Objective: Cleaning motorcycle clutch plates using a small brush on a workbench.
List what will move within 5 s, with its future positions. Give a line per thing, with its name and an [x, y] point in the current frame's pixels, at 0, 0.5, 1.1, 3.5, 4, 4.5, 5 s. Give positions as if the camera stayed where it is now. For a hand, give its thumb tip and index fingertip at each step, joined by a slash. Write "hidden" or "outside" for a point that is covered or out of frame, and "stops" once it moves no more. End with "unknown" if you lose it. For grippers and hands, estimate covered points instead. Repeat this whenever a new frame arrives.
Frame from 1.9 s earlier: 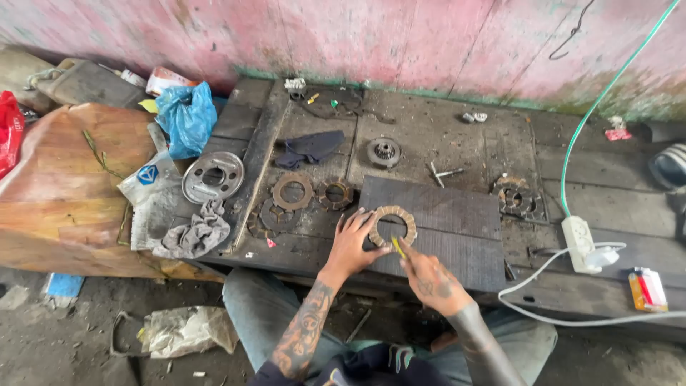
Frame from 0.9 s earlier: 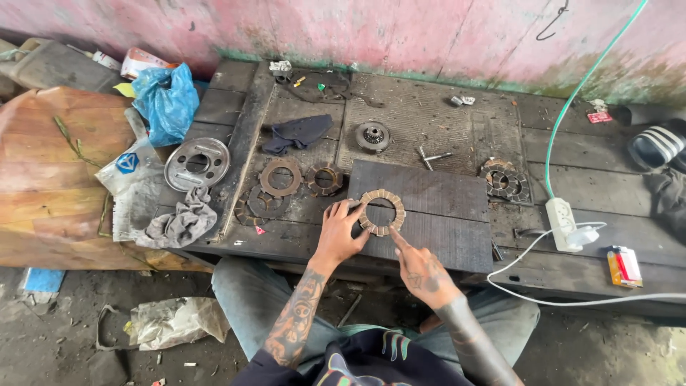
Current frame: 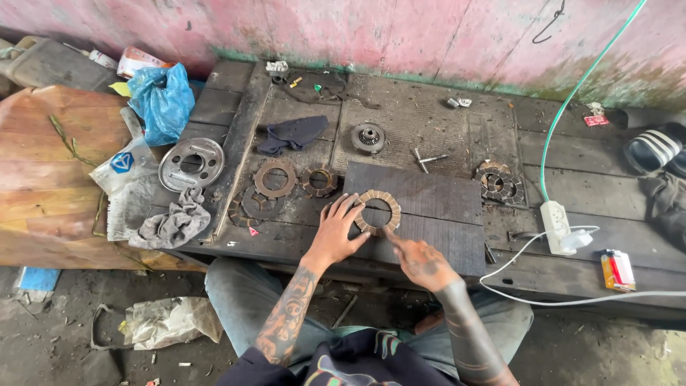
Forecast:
small yellow-handled brush: [401, 247] [404, 246] [410, 250] [405, 255] [406, 256] [403, 264] [403, 275]
right hand: [387, 249]/[387, 234] [389, 243]/[389, 230] [400, 250]/[399, 235] [416, 237]/[397, 223] [391, 252]/[388, 235] [391, 261]/[388, 244] [389, 273]/[391, 264]

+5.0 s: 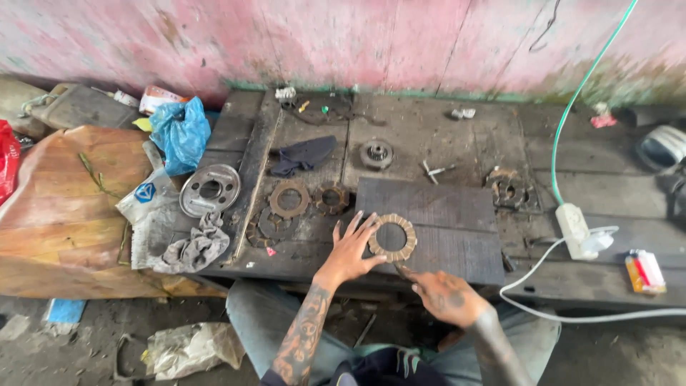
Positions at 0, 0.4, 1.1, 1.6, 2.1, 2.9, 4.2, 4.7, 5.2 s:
brown segmented clutch friction plate: [392, 237] [396, 232] [395, 233] [392, 233] [393, 235] [392, 226] stops
small yellow-handled brush: [422, 283] [422, 250] [415, 263] [420, 265] [420, 269] [422, 259] [427, 266] [428, 259] [423, 249]
left hand: [389, 258]/[381, 225] [391, 257]/[379, 228] [390, 263]/[377, 235] [394, 258]/[376, 230] [390, 260]/[376, 221] [392, 257]/[376, 224] [396, 247]/[377, 215] stops
right hand: [408, 282]/[410, 273] [416, 258]/[413, 244] [409, 265]/[407, 252] [418, 269]/[409, 251] [416, 272]/[408, 254] [410, 262]/[408, 247] [421, 265]/[412, 237] [421, 260]/[414, 250] [426, 264]/[413, 243]

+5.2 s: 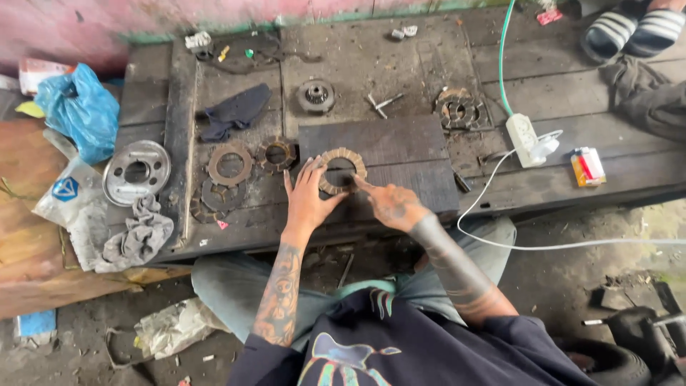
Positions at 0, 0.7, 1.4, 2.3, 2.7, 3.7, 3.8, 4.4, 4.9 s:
small yellow-handled brush: [375, 193] [375, 204] [374, 222] [413, 165] [421, 163] [429, 114] [379, 158] [395, 126] [402, 118]
left hand: [348, 196]/[326, 169] [345, 199]/[331, 171] [349, 199]/[333, 171] [346, 197]/[331, 171] [346, 198]/[330, 171] [344, 202]/[333, 173] [343, 202]/[335, 174] [333, 204]/[329, 177] [331, 201]/[338, 199]
right hand: [380, 208]/[365, 189] [369, 215]/[359, 197] [370, 225]/[356, 192] [398, 169]/[397, 168] [397, 170]/[397, 165] [395, 129]/[397, 130] [362, 157]/[373, 162] [381, 141]/[384, 145] [369, 138]/[380, 137]

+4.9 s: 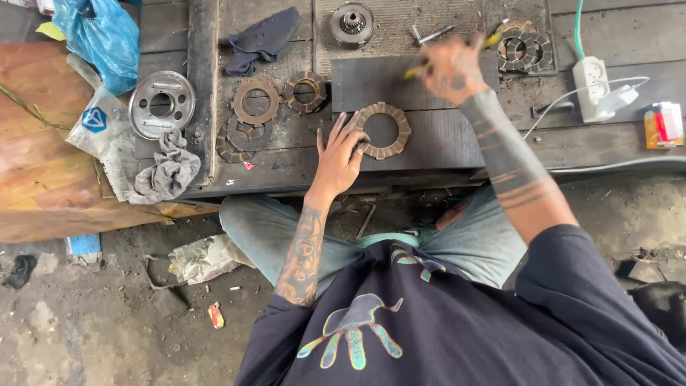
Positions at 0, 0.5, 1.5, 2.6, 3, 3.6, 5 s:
brown segmented clutch friction plate: [382, 131] [379, 136] [393, 117] [394, 103] [389, 110] [372, 114] [365, 130]
small yellow-handled brush: [452, 57] [481, 76] [468, 104] [438, 56] [439, 60] [441, 51] [398, 88]
left hand: [362, 149]/[369, 147] [372, 164]/[371, 149] [383, 102]/[375, 95] [385, 148]/[384, 116] [406, 175]/[399, 137] [387, 179]/[392, 133] [377, 153]/[361, 146]
right hand: [410, 79]/[422, 79] [450, 82]/[463, 69] [438, 104]/[451, 103] [404, 63]/[419, 59] [408, 67]/[422, 57] [402, 64]/[413, 57] [374, 103]/[388, 95]

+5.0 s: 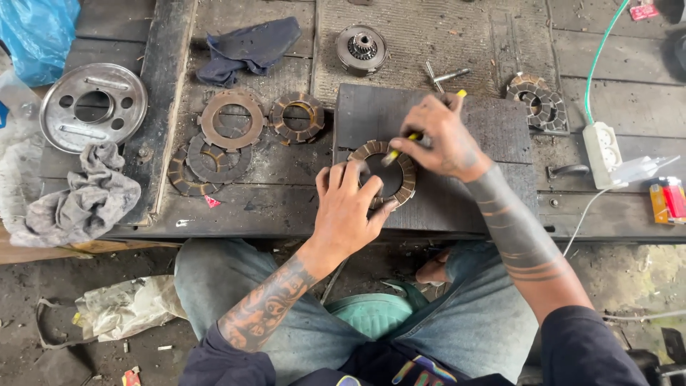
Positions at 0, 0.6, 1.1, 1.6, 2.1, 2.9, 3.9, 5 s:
brown segmented clutch friction plate: [382, 175] [393, 152] [386, 171] [384, 176] [379, 177] [388, 176] [386, 167] [385, 168]
small yellow-handled brush: [424, 128] [449, 101] [446, 103] [448, 109] [461, 100] [437, 121] [452, 98] [435, 119]
left hand: [394, 205]/[374, 194] [402, 210]/[391, 180] [400, 208]/[378, 185] [399, 213]/[376, 185] [390, 208]/[391, 198] [386, 204]/[392, 197] [393, 210]/[393, 186] [390, 201]/[377, 182]
right hand: [392, 142]/[409, 135] [399, 119]/[418, 114] [405, 118]/[423, 114] [410, 115]/[428, 113] [409, 112]/[428, 110] [401, 132]/[421, 127] [406, 114]/[425, 108] [400, 124]/[415, 120]

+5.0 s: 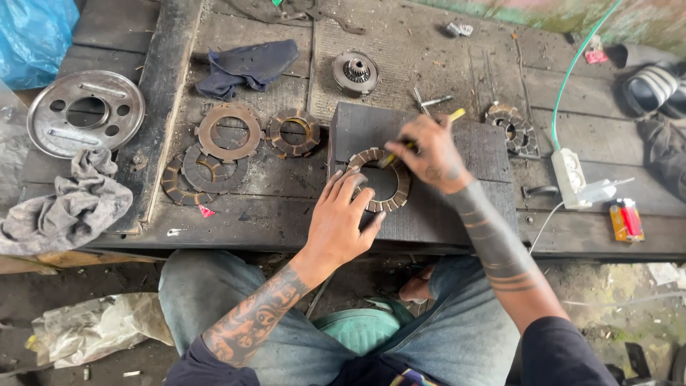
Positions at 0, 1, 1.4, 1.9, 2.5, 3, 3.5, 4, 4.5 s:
brown segmented clutch friction plate: [378, 180] [378, 181] [377, 181] [379, 187] [381, 199] [371, 189] [366, 189] [360, 191] [367, 192]
small yellow-handled brush: [423, 137] [435, 123] [426, 132] [441, 121] [444, 122] [438, 175] [425, 193] [412, 204] [424, 209]
left hand: [383, 212]/[371, 194] [383, 213]/[370, 198] [383, 210]/[369, 198] [387, 213]/[367, 206] [392, 240]/[390, 220] [356, 211]/[366, 192] [347, 206]/[355, 192] [341, 207]/[350, 193] [347, 212]/[358, 201]
right hand: [391, 141]/[405, 138] [393, 139]/[407, 138] [389, 141]/[404, 141] [397, 133]/[410, 134] [402, 134]/[412, 132] [435, 175]/[438, 158] [421, 195]/[419, 186] [406, 204]/[406, 192] [416, 203]/[410, 190]

